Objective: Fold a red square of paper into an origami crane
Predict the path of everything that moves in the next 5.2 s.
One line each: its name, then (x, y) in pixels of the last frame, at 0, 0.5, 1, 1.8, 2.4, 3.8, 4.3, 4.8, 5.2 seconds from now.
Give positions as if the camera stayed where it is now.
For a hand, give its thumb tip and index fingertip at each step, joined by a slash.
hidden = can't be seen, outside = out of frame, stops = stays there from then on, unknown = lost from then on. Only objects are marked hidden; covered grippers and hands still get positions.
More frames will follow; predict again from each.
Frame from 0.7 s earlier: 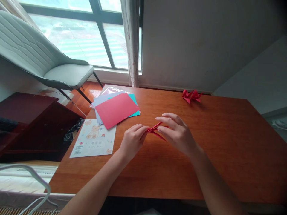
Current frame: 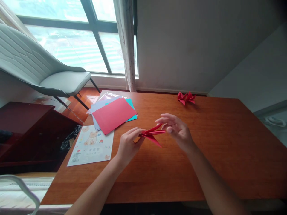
partly folded red origami paper: (152, 133) (153, 146) (155, 146) (155, 149) (149, 130) (156, 139) (149, 130) (147, 135) (145, 141)
left hand: (145, 134)/(148, 134) (148, 142)/(153, 141) (148, 141)/(151, 143) (151, 143)/(152, 146) (152, 140)/(151, 136) (158, 144)/(155, 147) (153, 135)/(151, 135) (147, 130)/(145, 133) (145, 130)/(142, 133)
right hand: (166, 129)/(161, 119) (155, 138)/(154, 139) (151, 141)/(153, 141) (156, 139)/(156, 139) (154, 145)/(155, 115) (156, 126)/(157, 130) (150, 132)/(150, 132) (148, 135)/(150, 137) (146, 142)/(150, 142)

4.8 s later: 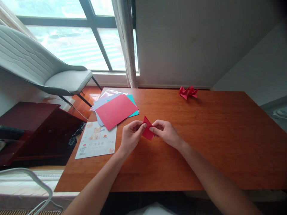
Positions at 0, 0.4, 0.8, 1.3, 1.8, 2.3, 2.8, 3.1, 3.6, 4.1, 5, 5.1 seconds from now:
partly folded red origami paper: (148, 129) (146, 135) (149, 128) (154, 129) (158, 133) (149, 121) (150, 126) (145, 122) (148, 123) (147, 131) (150, 124) (148, 126)
left hand: (148, 125)/(146, 127) (146, 124)/(143, 128) (150, 126)/(148, 128) (154, 130)/(152, 133) (158, 136)/(155, 138) (154, 129)/(153, 129) (154, 129)/(154, 130) (149, 126)/(150, 125) (151, 127)/(152, 127) (147, 125)/(146, 126) (151, 127)/(151, 128) (155, 131)/(154, 131)
right hand: (149, 129)/(151, 131) (147, 135)/(151, 136) (151, 127)/(154, 131) (152, 125)/(152, 127) (157, 120)/(158, 126) (152, 126)/(151, 127) (153, 123)/(154, 131) (158, 120)/(156, 122) (153, 125)/(152, 124) (151, 130)/(151, 133) (152, 126)/(153, 129) (151, 128)/(152, 130)

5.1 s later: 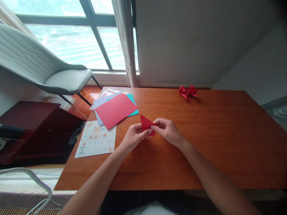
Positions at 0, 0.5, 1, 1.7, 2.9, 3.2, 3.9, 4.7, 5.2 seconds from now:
left hand: (154, 131)/(153, 131) (150, 126)/(153, 129) (147, 124)/(150, 126) (150, 125)/(151, 125) (152, 130)/(154, 128) (151, 129)/(154, 128) (149, 131)/(152, 131) (152, 132)/(148, 118) (151, 130)/(145, 125)
right hand: (151, 127)/(151, 129) (154, 123)/(152, 120) (152, 127)/(149, 123) (155, 123)/(152, 122) (149, 133)/(147, 127) (148, 134)/(147, 128) (153, 129)/(147, 125) (152, 131)/(148, 127) (152, 130)/(149, 127)

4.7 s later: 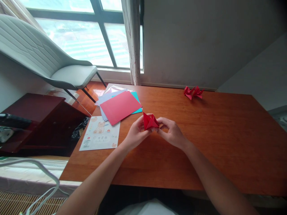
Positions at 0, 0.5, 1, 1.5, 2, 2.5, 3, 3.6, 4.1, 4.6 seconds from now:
partly folded red origami paper: (151, 122) (153, 121) (155, 123) (156, 124) (155, 125) (154, 127) (155, 123) (156, 121) (157, 123) (157, 123)
left hand: (156, 130)/(152, 116) (155, 128)/(149, 123) (156, 133)/(153, 124) (153, 127)/(152, 121) (154, 127)/(153, 125) (154, 126)/(152, 129) (155, 127)/(154, 127) (154, 128)/(154, 125) (156, 132)/(152, 115) (156, 133)/(153, 121)

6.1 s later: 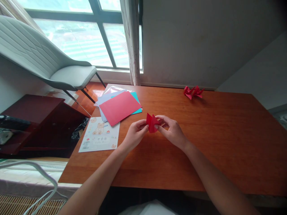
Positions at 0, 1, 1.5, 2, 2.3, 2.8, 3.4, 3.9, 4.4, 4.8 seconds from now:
partly folded red origami paper: (152, 123) (159, 131) (154, 123) (154, 122) (154, 122) (154, 121) (148, 120) (151, 125) (156, 130) (154, 130)
left hand: (154, 126)/(156, 125) (160, 135)/(158, 137) (161, 134)/(158, 132) (155, 126)/(158, 130) (157, 127)/(159, 130) (156, 127)/(158, 129) (146, 120)/(151, 122) (155, 126)/(156, 127) (159, 131)/(160, 135) (154, 125)/(155, 133)
right hand: (155, 126)/(153, 120) (166, 115)/(164, 116) (155, 126)/(156, 127) (160, 122)/(158, 116) (160, 123)/(158, 116) (157, 125)/(153, 124) (156, 131)/(146, 126) (155, 126)/(156, 119) (156, 123)/(155, 126) (156, 123)/(155, 125)

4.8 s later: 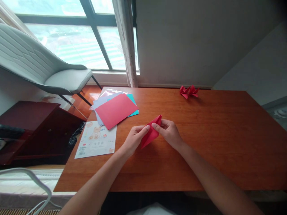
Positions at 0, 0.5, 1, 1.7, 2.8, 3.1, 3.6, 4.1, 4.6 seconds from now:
partly folded red origami paper: (151, 132) (152, 130) (156, 126) (156, 124) (156, 152) (156, 152) (155, 152) (143, 125) (146, 129)
flat red paper sheet: (116, 110) (116, 110) (116, 110) (116, 110) (114, 112) (117, 110) (126, 114) (164, 131) (128, 114)
left hand: (151, 126)/(153, 135) (157, 133)/(156, 135) (157, 134)/(157, 135) (147, 124)/(148, 129) (157, 159)/(152, 157) (157, 159)/(151, 158) (156, 159)/(151, 158) (146, 126)/(148, 125) (149, 134)/(151, 130)
right hand: (152, 125)/(152, 127) (152, 125)/(151, 128) (158, 119)/(157, 124) (158, 118)/(158, 121) (126, 122)/(120, 122) (124, 123)/(124, 126) (138, 119)/(138, 120) (175, 120)/(178, 122) (143, 109)/(144, 112)

